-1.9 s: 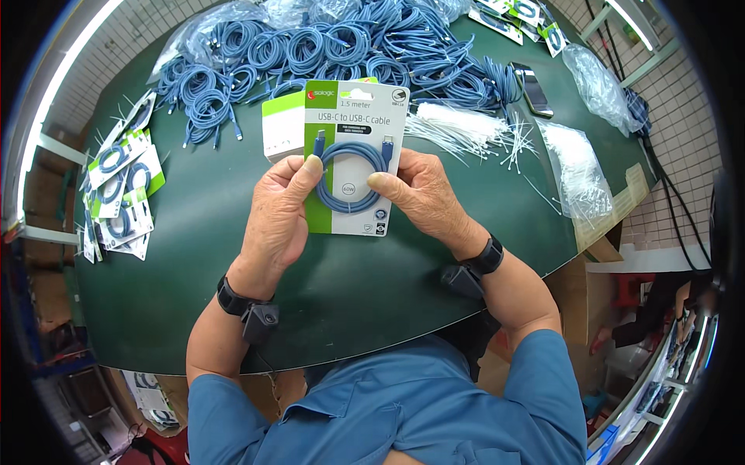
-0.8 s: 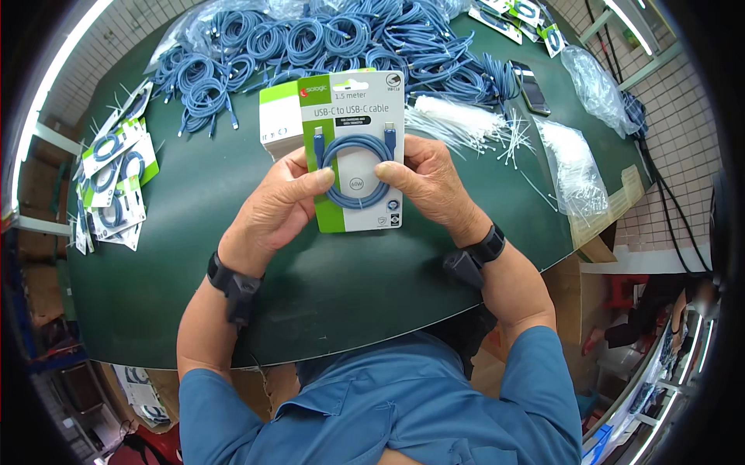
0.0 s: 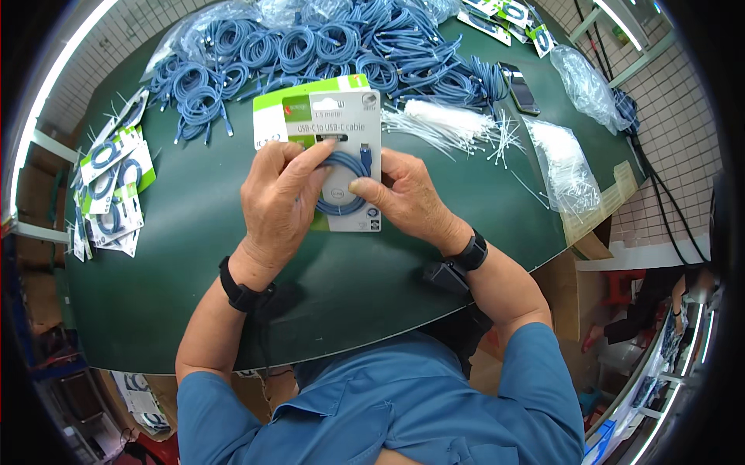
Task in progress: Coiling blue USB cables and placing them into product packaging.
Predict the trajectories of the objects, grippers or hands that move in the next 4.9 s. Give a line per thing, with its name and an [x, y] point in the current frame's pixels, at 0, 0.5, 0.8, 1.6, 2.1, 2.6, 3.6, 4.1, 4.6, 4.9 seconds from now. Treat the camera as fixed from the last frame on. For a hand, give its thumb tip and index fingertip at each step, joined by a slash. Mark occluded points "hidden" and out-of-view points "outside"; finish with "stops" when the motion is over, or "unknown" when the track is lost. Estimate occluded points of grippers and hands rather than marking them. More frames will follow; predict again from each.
green and white packaging card with blue cable: [335, 160] [329, 166] [337, 173] [360, 182] [370, 150] [347, 155] [319, 160] [319, 160] [319, 182] [316, 182]
left hand: [325, 174]/[324, 144] [327, 168]/[329, 149] [331, 169]/[334, 153] [348, 181]/[357, 162] [354, 193]/[342, 151] [324, 182]/[312, 125] [309, 160]/[275, 100] [305, 167]/[310, 135] [298, 203]/[297, 160] [300, 205]/[286, 167]
right hand: [350, 185]/[344, 165] [346, 183]/[339, 165] [348, 169]/[338, 160] [366, 151]/[356, 141] [405, 124]/[395, 104] [389, 148]/[412, 103] [365, 185]/[360, 167] [363, 187]/[361, 168] [356, 200]/[360, 182] [356, 201]/[361, 183]

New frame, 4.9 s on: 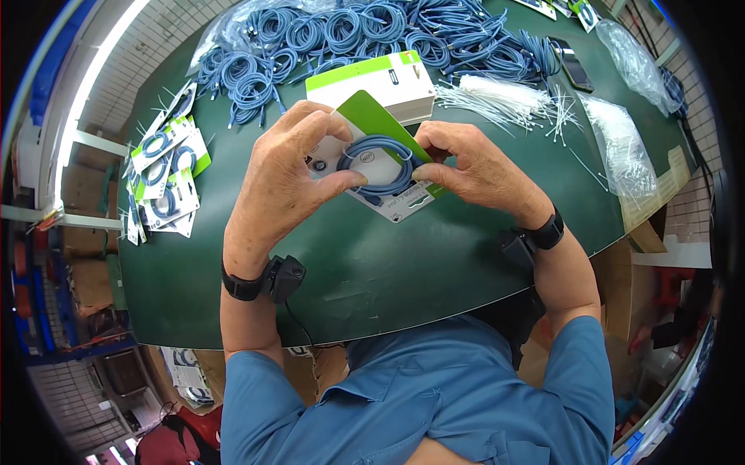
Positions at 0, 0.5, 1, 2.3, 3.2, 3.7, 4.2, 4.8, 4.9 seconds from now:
green and white packaging card with blue cable: [375, 158] [377, 133] [376, 126] [385, 143] [428, 193] [443, 194] [421, 190] [351, 120] [353, 121]
white zip tie: hidden hidden hidden hidden hidden hidden [480, 85] [465, 96] [491, 119]
left hand: [360, 181]/[344, 143] [363, 136]/[326, 101] [357, 131]/[356, 116] [372, 135]/[376, 120] [427, 213]/[432, 186] [438, 220]/[441, 196] [426, 224]/[417, 202] [370, 146]/[349, 133] [372, 148]/[353, 135]
right hand: [416, 177]/[420, 159] [419, 166]/[415, 148] [417, 157]/[416, 140] [451, 103]/[448, 98] [479, 109]/[484, 107] [484, 108]/[482, 104] [479, 84]/[483, 86] [462, 98]/[465, 92] [462, 114]/[466, 106]

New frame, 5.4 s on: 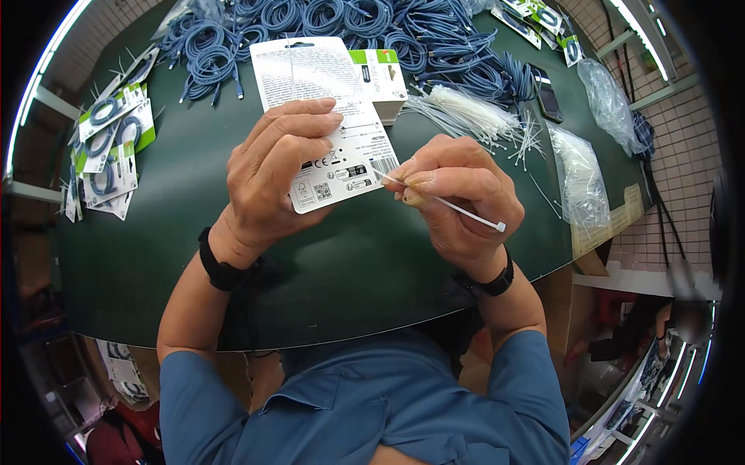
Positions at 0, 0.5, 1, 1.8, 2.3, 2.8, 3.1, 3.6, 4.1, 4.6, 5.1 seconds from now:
green and white packaging card with blue cable: [322, 122] [324, 128] [322, 125] [318, 129] [363, 186] [377, 218] [369, 205] [354, 202] [367, 184] [370, 170] [356, 157]
white zip tie: [440, 200] [425, 196] [425, 192] [403, 218] [424, 191] [396, 148] [370, 144] [352, 166] [376, 169] [383, 164] [365, 173]
left hand: [343, 162]/[322, 150] [356, 171]/[331, 162] [359, 178]/[329, 185] [363, 188]/[336, 194] [364, 214]/[360, 223] [387, 186]/[351, 189] [356, 144]/[346, 159] [336, 127]/[332, 140] [368, 166]/[365, 139] [364, 175]/[366, 135] [340, 139]/[342, 109]
right hand: [398, 193]/[412, 179] [383, 192]/[393, 179] [376, 194]/[387, 176] [367, 201]/[377, 189] [390, 209]/[393, 191] [382, 183]/[369, 178] [412, 126]/[404, 117] [370, 189]/[349, 188] [378, 174]/[387, 173] [382, 168]/[402, 165] [359, 213]/[378, 211]

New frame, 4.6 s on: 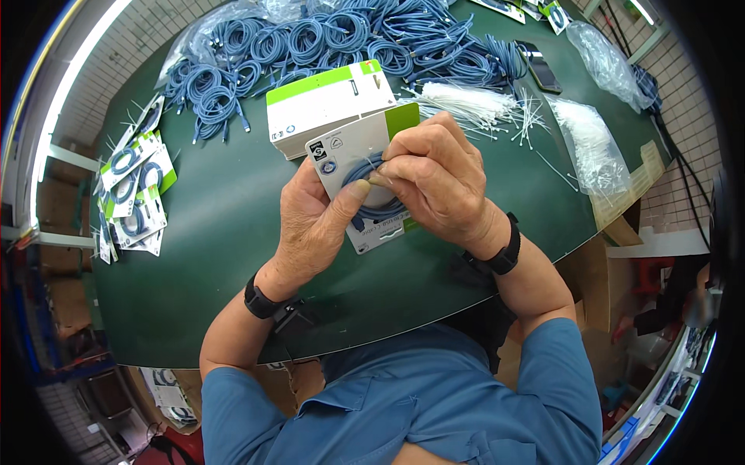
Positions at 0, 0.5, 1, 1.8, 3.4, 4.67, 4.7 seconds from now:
green and white packaging card with blue cable: [365, 178] [352, 169] [360, 173] [383, 195] [371, 191] [366, 207] [365, 205]
white zip tie: [375, 171] [359, 182] [359, 183] [389, 150] [370, 170] [371, 186] [371, 183]
left hand: [360, 184]/[358, 146] [333, 155]/[331, 128] [340, 157]/[340, 129] [370, 177]/[369, 147] [362, 175]/[359, 145] [358, 184]/[348, 150] [356, 184]/[346, 149]
right hand: [376, 174]/[390, 168] [361, 219]/[375, 215] [359, 222]/[373, 217] [383, 165]/[389, 156] [379, 173]/[368, 170] [378, 183]/[378, 175] [381, 178]/[380, 170]

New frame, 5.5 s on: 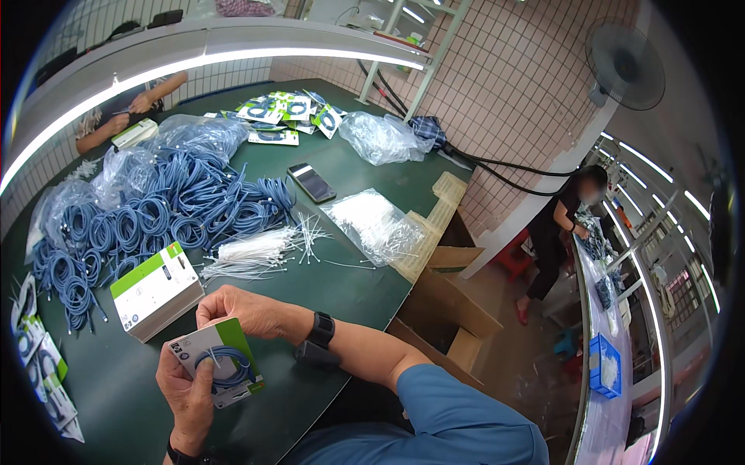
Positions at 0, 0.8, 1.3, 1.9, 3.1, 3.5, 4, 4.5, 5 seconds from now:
green and white packaging card with blue cable: [216, 365] [212, 374] [197, 357] [201, 350] [206, 337] [204, 336] [207, 315] [202, 339] [39, 335]
white zip tie: [213, 355] [199, 326] [176, 342] [181, 329] [180, 312] [182, 311] [192, 282] [179, 312] hidden
left hand: [210, 359]/[194, 345] [204, 358]/[188, 351] [159, 331]/[158, 326] [181, 337]/[169, 317] [218, 366]/[213, 354] [223, 360]/[219, 349] [185, 337]/[158, 314] [199, 366]/[189, 344] [41, 360]/[39, 354]
right hand: [202, 339]/[210, 337] [198, 313]/[212, 309] [196, 325]/[189, 317] [192, 332]/[184, 325] [191, 309]/[184, 307] [191, 311]/[190, 308] [199, 286]/[195, 287] [200, 306]/[193, 307] [204, 293]/[202, 310]

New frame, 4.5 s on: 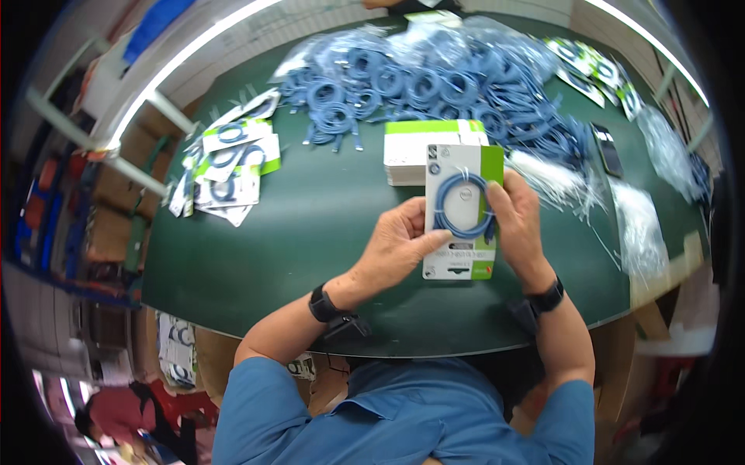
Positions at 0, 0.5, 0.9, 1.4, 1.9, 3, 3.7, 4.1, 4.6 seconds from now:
green and white packaging card with blue cable: [462, 212] [266, 128] [242, 152] stops
coiled blue USB cable: [334, 119] [334, 119] [334, 119] [334, 119] [327, 98] [463, 201] [499, 160] [470, 180] [445, 209]
left hand: [449, 230]/[452, 207] [258, 143]/[257, 139] [262, 153]/[260, 150] [353, 129]/[342, 111] [338, 109]/[323, 109] [453, 229]/[465, 200] [451, 221]/[475, 203] [430, 179]/[452, 171] [410, 166]/[441, 170]
right hand: [492, 183]/[480, 180] [493, 176]/[478, 189] [477, 188]/[465, 199] [466, 188]/[456, 198] [457, 193]/[449, 205] [461, 231]/[453, 231] [517, 170]/[498, 154] [496, 181]/[476, 160] [460, 195]/[439, 187]

